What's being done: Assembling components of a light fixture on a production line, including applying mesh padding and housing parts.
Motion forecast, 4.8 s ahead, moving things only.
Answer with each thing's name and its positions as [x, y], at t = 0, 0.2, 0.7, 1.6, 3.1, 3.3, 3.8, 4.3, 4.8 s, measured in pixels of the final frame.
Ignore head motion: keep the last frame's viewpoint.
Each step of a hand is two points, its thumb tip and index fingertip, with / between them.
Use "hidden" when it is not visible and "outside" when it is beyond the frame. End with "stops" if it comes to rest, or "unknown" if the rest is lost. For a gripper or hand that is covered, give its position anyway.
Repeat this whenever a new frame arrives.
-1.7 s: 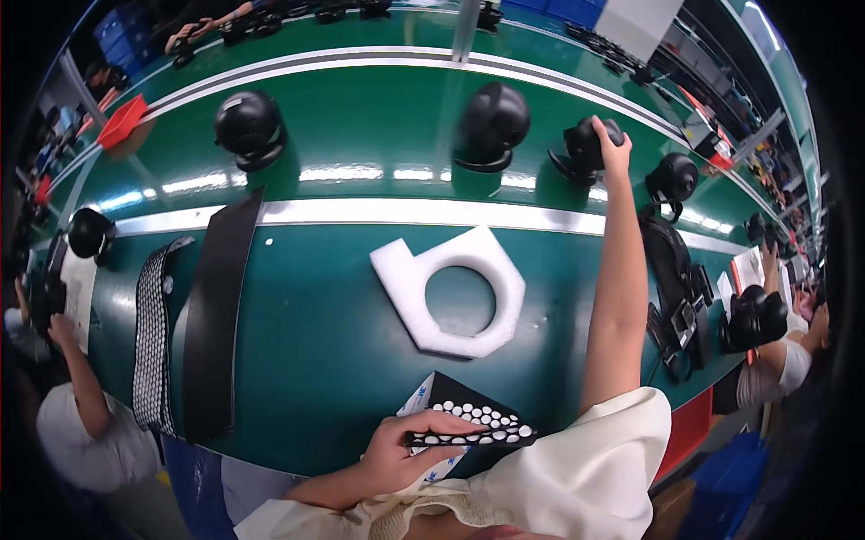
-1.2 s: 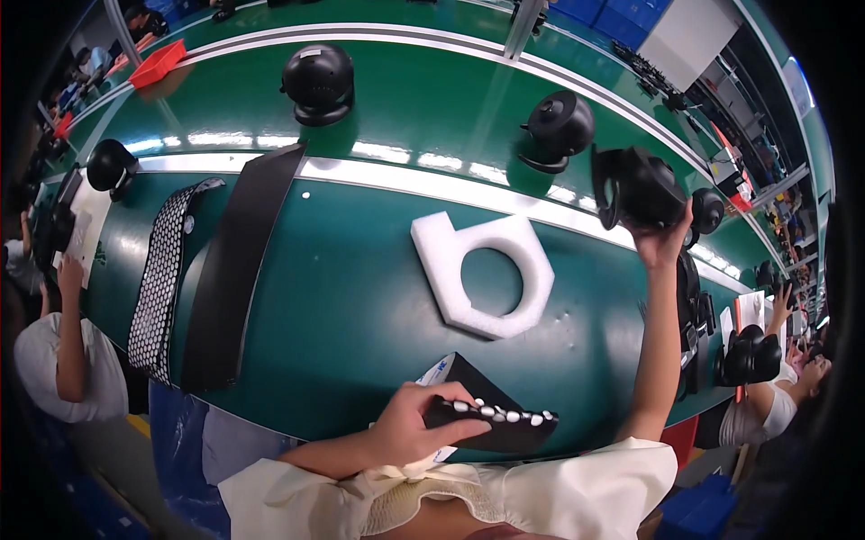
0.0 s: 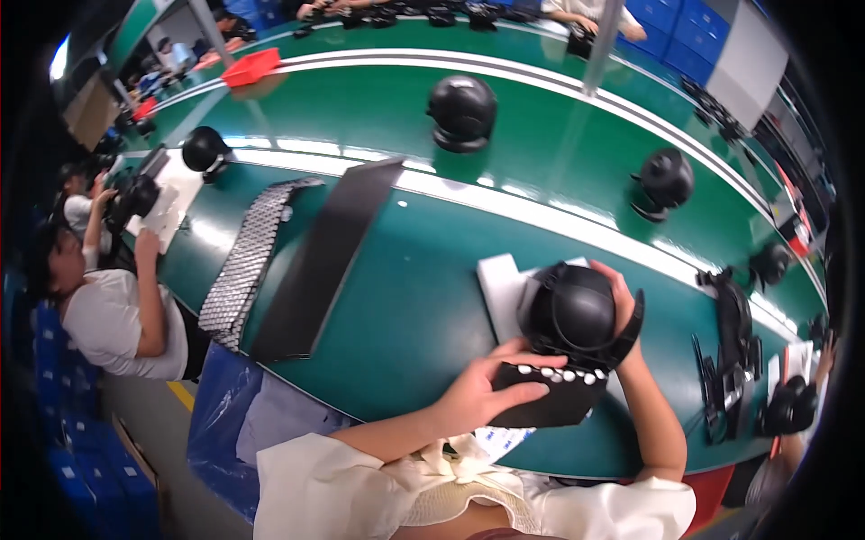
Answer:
black round light fixture with crescent base: [576, 313] [572, 314] [568, 318] [537, 318] stops
black round light fixture with white label: [462, 111] [462, 111] [462, 111] [462, 111] [568, 128] [577, 131] [591, 134] stops
black adhesive pad sheet with white dots: [547, 393] [541, 396] [539, 398] [387, 331] stops
left hand: [541, 394]/[561, 362] [537, 397]/[556, 364] [534, 399]/[553, 372] [355, 302]/[378, 291] [345, 307]/[363, 294] [346, 309]/[363, 294] [353, 307]/[366, 296] stops
right hand: [609, 280]/[593, 263] [611, 276]/[578, 272] [612, 280]/[579, 274] [598, 171]/[607, 149] [548, 150]/[606, 125] [554, 148]/[611, 129] [568, 145]/[625, 136] unknown

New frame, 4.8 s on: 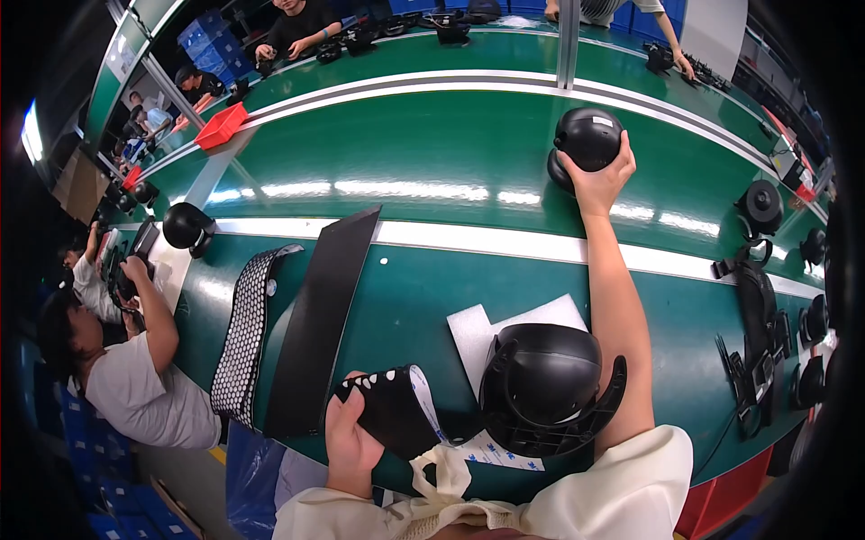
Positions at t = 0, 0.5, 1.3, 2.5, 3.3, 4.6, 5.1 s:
black round light fixture with white label: [587, 142] [587, 142] [580, 146] [699, 294] [713, 315] stops
black adhesive pad sheet with white dots: [395, 409] [396, 409] [399, 410] [387, 412] [373, 449] [414, 445] [421, 447]
left hand: [353, 392]/[367, 379] [354, 393]/[367, 378] [359, 389]/[375, 375] [350, 402]/[349, 393] [334, 439]/[323, 413] [400, 431]/[385, 418] [412, 433]/[397, 421]

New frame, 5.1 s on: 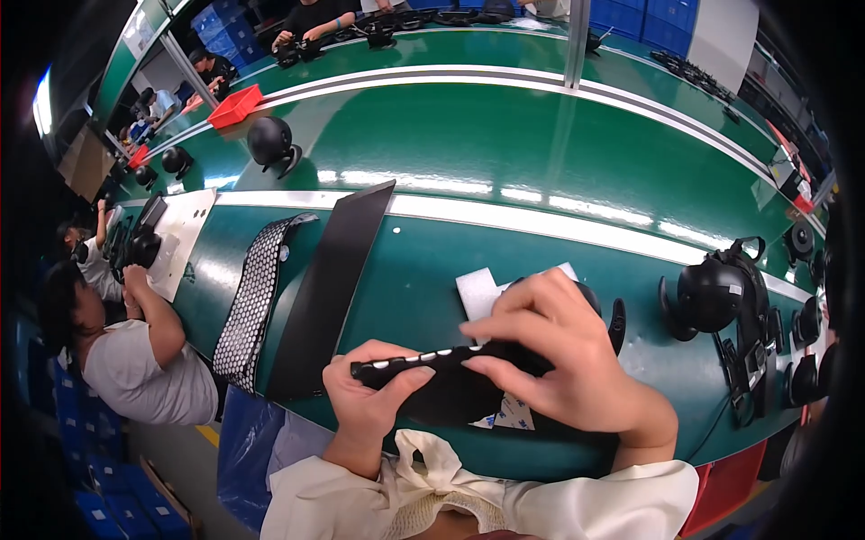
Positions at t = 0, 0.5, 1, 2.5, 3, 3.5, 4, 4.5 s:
black adhesive pad sheet with white dots: [435, 381] [441, 388] [447, 389] [493, 420] [495, 417] [493, 415] [479, 413] [479, 416]
small round black rubber pad: hidden hidden hidden [528, 246] [493, 287] [553, 298] [611, 309] [611, 313]
left hand: [425, 372]/[412, 360] [441, 380]/[430, 368] [445, 381]/[435, 368] [491, 434]/[497, 413] [490, 428]/[495, 410] [491, 426]/[495, 403] [477, 427]/[478, 400] [477, 427]/[478, 401]
right hand: [484, 366]/[479, 340] [511, 381]/[487, 351] [511, 386]/[495, 367] [534, 302]/[536, 244] [543, 319]/[511, 286] [660, 288]/[659, 279] [621, 322]/[619, 315] [619, 330]/[620, 323]

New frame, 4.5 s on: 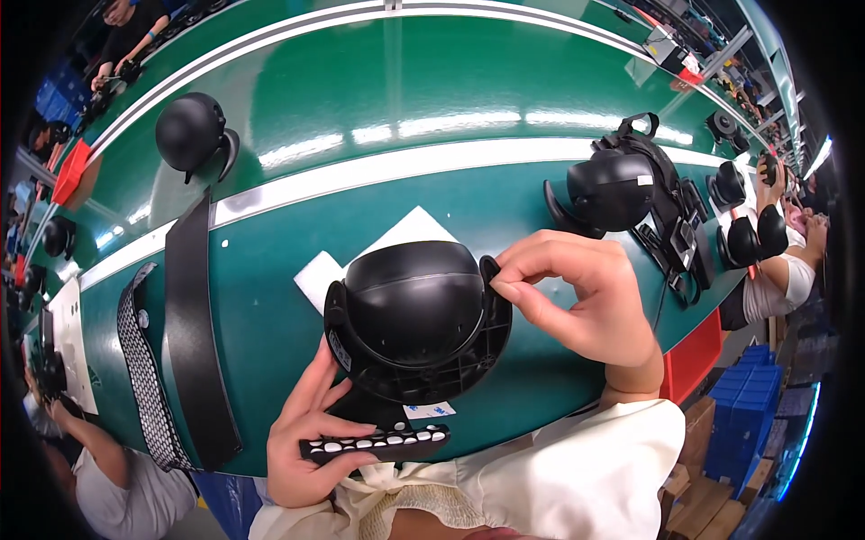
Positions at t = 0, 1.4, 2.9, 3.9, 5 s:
black adhesive pad sheet with white dots: [376, 441] [340, 453] [373, 476] [401, 478] [400, 470]
left hand: [381, 452]/[366, 427] [329, 453]/[303, 434] [368, 469]/[357, 456] [383, 493]/[377, 482] [378, 485]/[377, 477]
right hand: [510, 292]/[508, 285] [380, 482]/[365, 415] [378, 479]/[355, 473] [368, 389]/[329, 355] [454, 368]/[447, 365]

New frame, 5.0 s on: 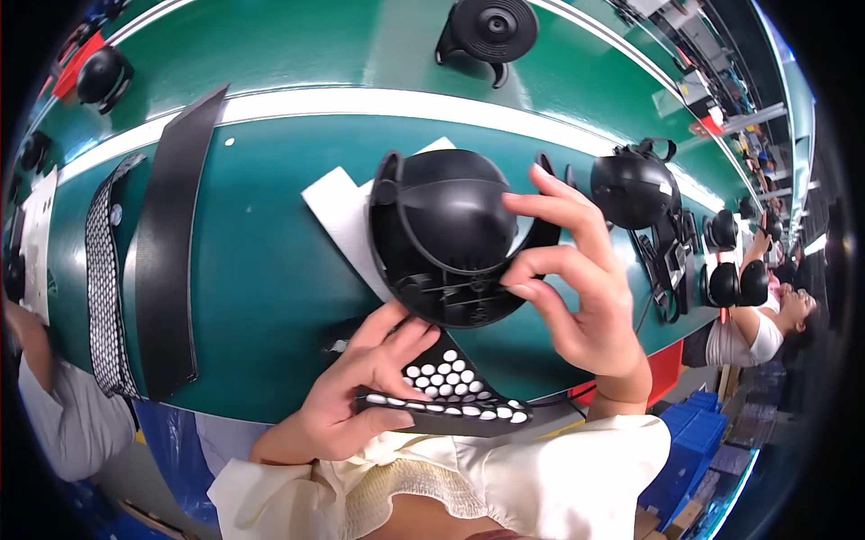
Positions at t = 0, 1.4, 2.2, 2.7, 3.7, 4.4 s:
black adhesive pad sheet with white dots: [449, 398] [418, 395] [391, 382] [396, 385] [464, 404] [461, 405]
left hand: [417, 418]/[421, 406] [375, 392]/[366, 374] [388, 380]/[370, 365] [412, 384]/[395, 371] [460, 430]/[469, 407] [461, 436]/[469, 407]
right hand: [521, 288]/[524, 280] [480, 340]/[473, 301] [438, 371]/[435, 350] [500, 391]/[468, 360] [510, 319]/[517, 271] [497, 327]/[491, 328]

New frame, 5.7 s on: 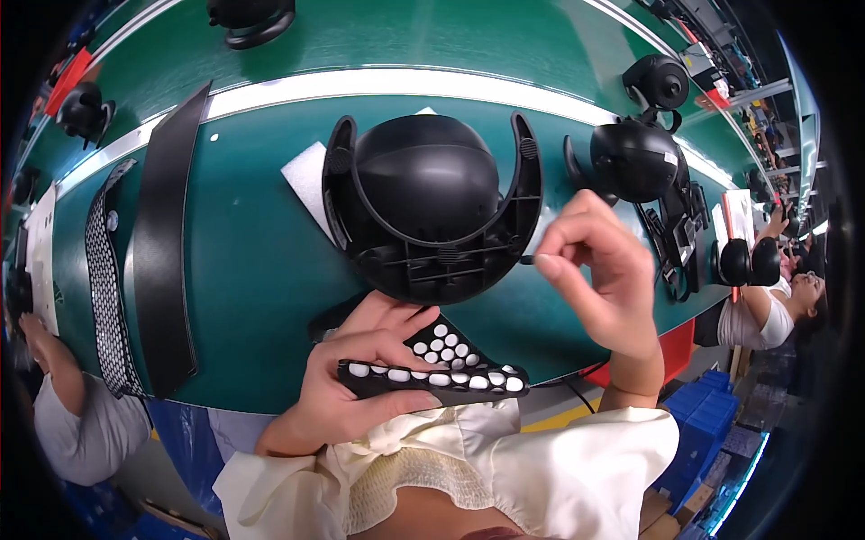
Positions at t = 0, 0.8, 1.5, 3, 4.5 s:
black round light fixture with crescent base: [430, 202] [430, 202] [430, 202] [519, 3] outside
black round light fixture with crescent base: [253, 16] [253, 16] [253, 16] [253, 16] [352, 57]
black adhesive pad sheet with white dots: [435, 371] [429, 377] [422, 376] [345, 411] [287, 399]
left hand: [435, 407]/[433, 376] [432, 412]/[432, 377] [433, 385]/[425, 368] [350, 424]/[355, 410] [281, 411]/[278, 400]
right hand: [544, 262]/[547, 256] [540, 264]/[542, 245] [511, 237]/[514, 234] [476, 40]/[502, 50] [476, 103]/[461, 45]

